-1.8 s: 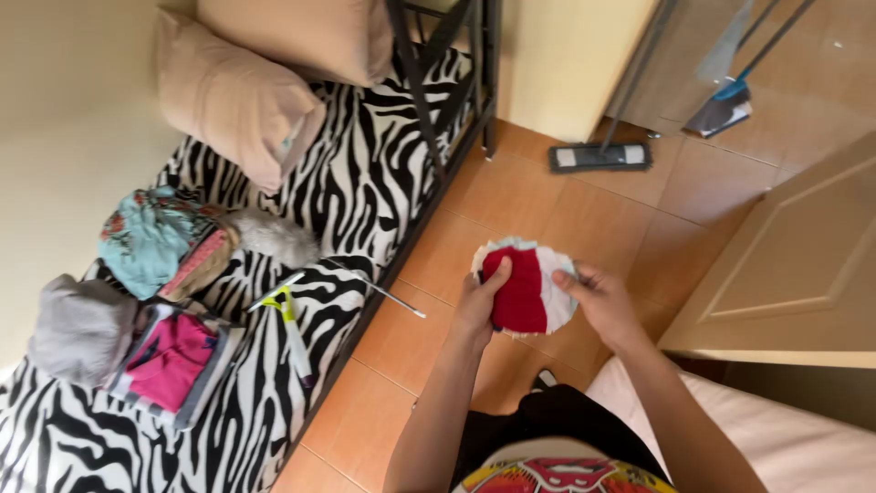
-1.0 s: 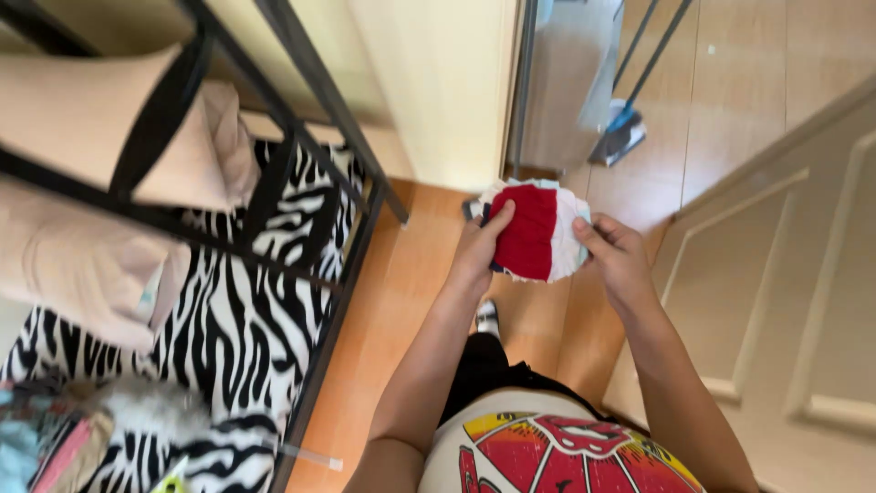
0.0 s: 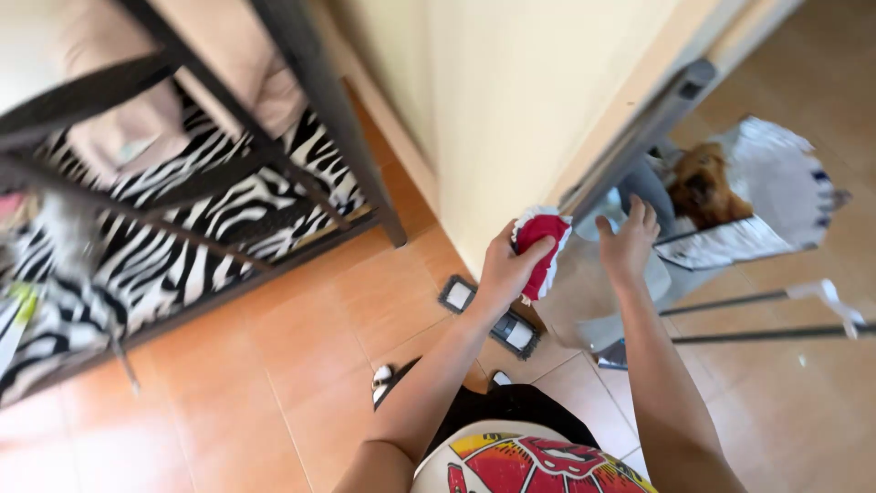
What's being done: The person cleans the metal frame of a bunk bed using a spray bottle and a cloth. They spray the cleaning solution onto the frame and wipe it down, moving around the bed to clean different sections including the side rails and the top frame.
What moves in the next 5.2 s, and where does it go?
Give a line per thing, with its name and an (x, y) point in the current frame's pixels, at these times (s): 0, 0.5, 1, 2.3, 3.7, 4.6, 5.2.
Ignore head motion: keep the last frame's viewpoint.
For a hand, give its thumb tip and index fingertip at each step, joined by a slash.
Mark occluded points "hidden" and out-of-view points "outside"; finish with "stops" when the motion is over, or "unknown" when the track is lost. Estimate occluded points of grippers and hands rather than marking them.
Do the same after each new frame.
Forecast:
round red, white and black cleaning cloth: (542, 251) (509, 260) (297, 283) (107, 237) (202, 124) (42, 167) (38, 202)
light blue spray bottle: (600, 216) (595, 267) (355, 295) (118, 235) (223, 187) (183, 233) (170, 247)
left hand: (550, 238)/(542, 230) (507, 236)/(498, 237) (282, 260)/(291, 248) (95, 241)/(93, 218) (235, 147)/(225, 112) (97, 165)/(58, 133) (72, 175)/(52, 160)
right hand: (601, 219)/(634, 196) (607, 248)/(624, 244) (366, 254)/(367, 217) (87, 175)/(97, 160) (217, 146)/(225, 127) (171, 201)/(170, 182) (166, 219)/(150, 205)

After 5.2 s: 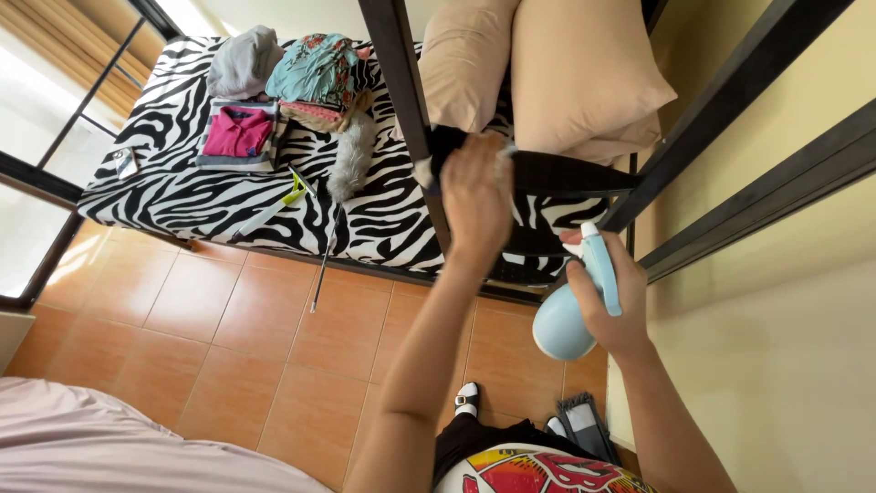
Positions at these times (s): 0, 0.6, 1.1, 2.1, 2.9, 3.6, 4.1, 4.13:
round red, white and black cleaning cloth: (463, 164) (470, 147) (448, 145) (291, 70) (409, 9) (484, 234) (538, 254) (550, 254)
light blue spray bottle: (575, 304) (612, 322) (613, 328) (462, 251) (448, 243) (543, 319) (609, 364) (611, 358)
left hand: (509, 160)/(503, 137) (502, 138)/(492, 123) (474, 134)/(470, 119) (232, 100)/(228, 24) (474, 52)/(460, 5) (463, 233)/(474, 225) (549, 274)/(561, 257) (558, 276)/(566, 255)
right hand: (576, 265)/(570, 241) (619, 274)/(620, 258) (622, 282)/(623, 262) (440, 200)/(442, 182) (442, 197)/(445, 182) (549, 272)/(559, 261) (616, 318)/(623, 306) (614, 314)/(621, 303)

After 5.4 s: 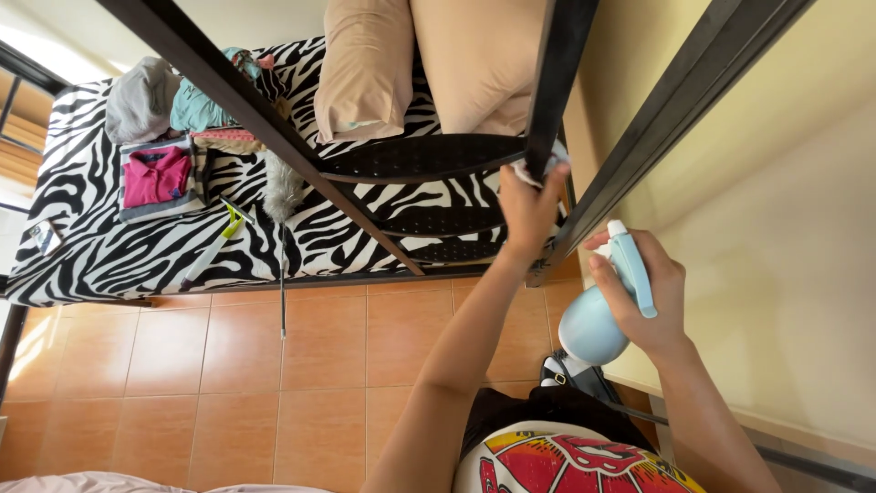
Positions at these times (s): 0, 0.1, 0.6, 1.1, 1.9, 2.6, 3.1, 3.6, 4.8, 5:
round red, white and black cleaning cloth: (539, 164) (546, 168) (518, 203) (574, 15) hidden (511, 249) (482, 210) outside outside outside
light blue spray bottle: (602, 307) (608, 310) (639, 309) (641, 312) (661, 328) (621, 295) (600, 258) (652, 274) (617, 287) (601, 284)
left hand: (560, 159)/(530, 153) (563, 157)/(537, 155) (529, 203)/(515, 197) (579, 65)/outside unknown
right hand: (596, 256)/(598, 244) (601, 262)/(603, 249) (633, 261)/(636, 247) (633, 260)/(634, 247) (659, 272)/(664, 254) (621, 237)/(625, 242) (588, 194)/(599, 192) (657, 218)/(670, 198) (615, 236)/(621, 213) (597, 232)/(599, 211)

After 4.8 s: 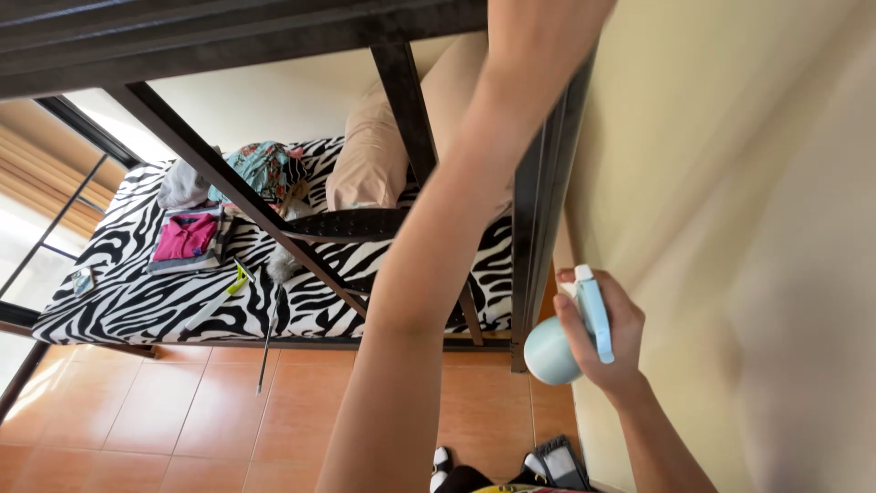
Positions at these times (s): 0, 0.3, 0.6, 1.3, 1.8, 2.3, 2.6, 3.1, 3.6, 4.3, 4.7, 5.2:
round red, white and black cleaning cloth: (547, 66) (543, 58) (231, 9) (215, 7) (244, 16) (322, 19) (79, 52) (79, 62) (294, 8) outside (116, 22) outside
light blue spray bottle: (564, 336) (553, 334) (519, 306) (430, 177) (416, 155) (400, 192) (346, 194) (277, 173) (340, 167) (233, 173) (189, 166) (93, 177)
left hand: (585, 31)/outside (548, 92)/(594, 40) (352, 1)/outside (295, 23)/outside (334, 37)/outside (382, 64)/outside (156, 53)/outside (142, 73)/(77, 28) (338, 49)/outside (21, 58)/outside (181, 53)/outside (10, 30)/outside
right hand: (563, 295)/(567, 279) (550, 292)/(553, 277) (517, 261)/(520, 246) (422, 91)/(437, 109) (402, 58)/(422, 78) (402, 121)/(428, 113) (325, 134)/(338, 125) (252, 108)/(269, 116) (326, 88)/(361, 81) (196, 111)/(218, 115) (156, 98)/(188, 102) (65, 122)/(89, 116)

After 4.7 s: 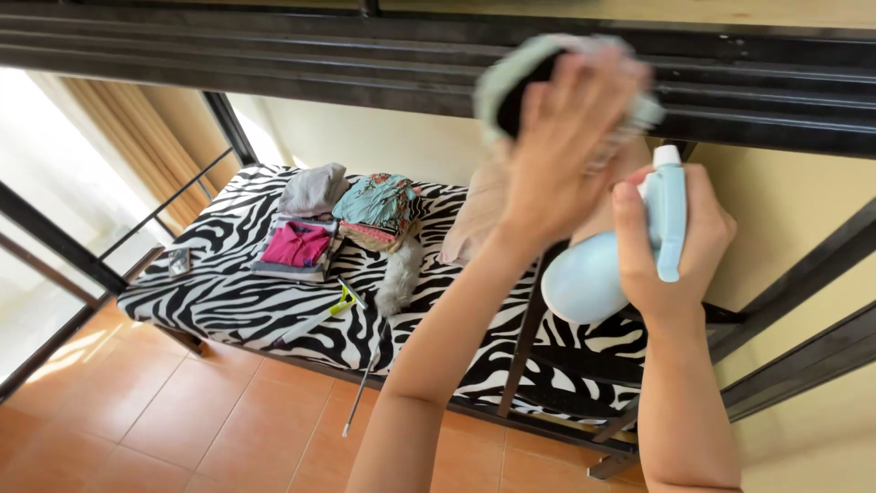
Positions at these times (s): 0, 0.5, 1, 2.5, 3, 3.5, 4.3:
round red, white and black cleaning cloth: (564, 93) (374, 51) (326, 56) (236, 55) (159, 45) (252, 51) (296, 43)
light blue spray bottle: (609, 253) (496, 237) (436, 217) (358, 211) (245, 181) (277, 190) (307, 186)
left hand: (617, 136)/(627, 68) (436, 74)/(420, 13) (360, 78)/(351, 27) (270, 71)/(256, 18) (195, 63)/(180, 14) (302, 72)/(259, 13) (338, 62)/(328, 11)
right hand: (622, 183)/(638, 191) (501, 179)/(520, 178) (435, 152)/(447, 159) (352, 150)/(363, 153) (241, 125)/(252, 131) (278, 136)/(292, 138) (305, 132)/(322, 133)

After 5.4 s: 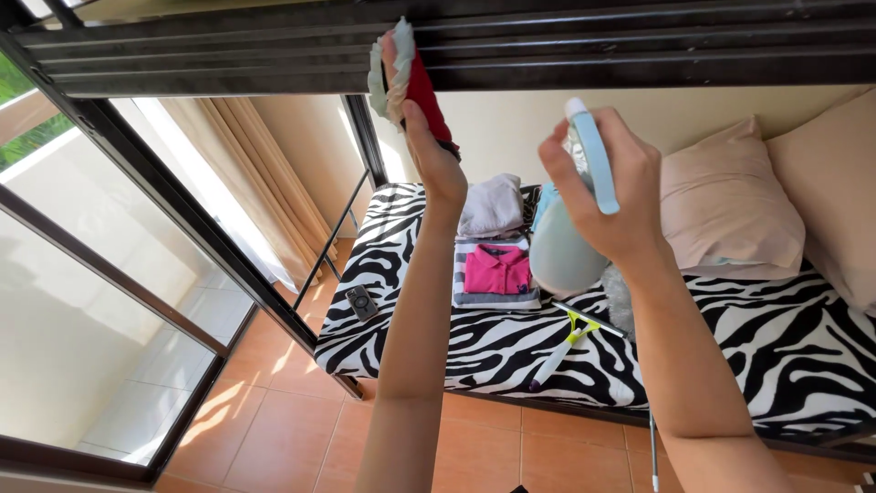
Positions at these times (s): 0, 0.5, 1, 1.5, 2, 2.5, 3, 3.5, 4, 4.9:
round red, white and black cleaning cloth: (408, 90) (348, 146) (360, 132) (512, 47) (694, 66) (369, 57) (190, 63) (200, 124) (190, 122) (200, 66)
light blue spray bottle: (572, 219) (494, 194) (463, 165) (595, 223) (687, 261) (484, 218) (310, 162) (270, 148) (233, 136) (308, 134)
left hand: (409, 105)/(427, 78) (321, 158)/(311, 125) (345, 143)/(374, 127) (593, 32)/outside (725, 102)/(782, 40) (431, 48)/(391, 1) (204, 70)/(224, 58) (192, 131)/(208, 120) (180, 133)/(200, 120) (243, 45)/(212, 17)
right hand: (551, 141)/(569, 148) (463, 118)/(475, 122) (437, 101)/(446, 103) (608, 168)/(609, 157) (701, 202)/(712, 192) (473, 175)/(482, 165) (278, 101)/(306, 113) (236, 81)/(266, 93) (189, 82)/(217, 89) (299, 70)/(310, 78)

